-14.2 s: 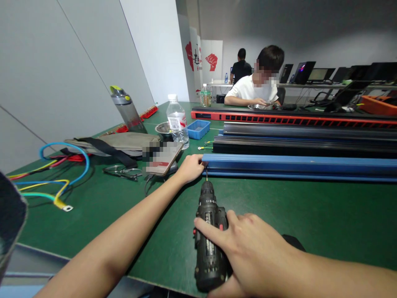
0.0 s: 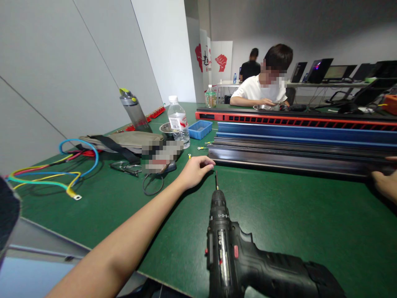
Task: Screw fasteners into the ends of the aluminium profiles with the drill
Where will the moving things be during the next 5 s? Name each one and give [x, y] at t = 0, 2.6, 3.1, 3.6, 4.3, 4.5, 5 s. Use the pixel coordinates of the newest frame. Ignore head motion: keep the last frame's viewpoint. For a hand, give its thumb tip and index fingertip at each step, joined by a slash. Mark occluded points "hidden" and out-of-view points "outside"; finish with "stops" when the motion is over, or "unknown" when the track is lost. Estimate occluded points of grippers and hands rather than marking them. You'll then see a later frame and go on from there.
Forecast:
black cordless drill: [232, 255] [232, 255] [232, 255] [232, 255] [232, 254] [226, 238] [221, 217]
glossy dark grey aluminium profile: [301, 161] [295, 167] [292, 167] [289, 166] [292, 170] stops
short yellow wire with ring terminal: [190, 156] [198, 164] [203, 162] hidden hidden hidden hidden
left hand: [213, 166]/[215, 167] [195, 164]/[198, 165] [202, 163]/[204, 163] [203, 162]/[205, 163] stops

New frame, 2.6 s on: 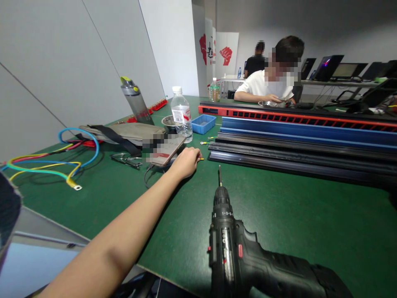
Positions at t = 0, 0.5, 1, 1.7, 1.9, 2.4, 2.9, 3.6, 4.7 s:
black cordless drill: [236, 252] [236, 252] [236, 252] [236, 252] [229, 235] [224, 214] [223, 212] [211, 230] [209, 232]
left hand: [198, 159]/[200, 160] [205, 158]/[207, 158] [206, 157]/[207, 158] [207, 155]/[208, 156] [207, 155]/[208, 156] [206, 155]/[208, 155] [208, 156]/[211, 150] [208, 151]/[208, 161] [207, 153]/[208, 161]

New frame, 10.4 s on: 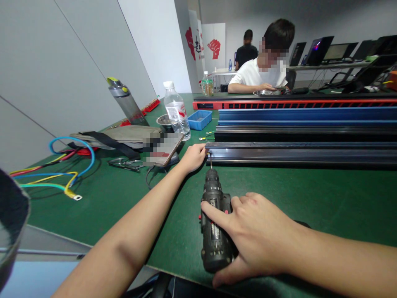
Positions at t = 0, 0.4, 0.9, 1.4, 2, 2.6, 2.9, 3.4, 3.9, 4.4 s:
right hand: [209, 296]/[204, 206] [213, 297]/[202, 204] outside/[202, 206] outside/[202, 207] outside/[203, 207] outside/[202, 206] [210, 297]/[203, 207] outside/[202, 207] outside/[202, 208] outside/[202, 207]

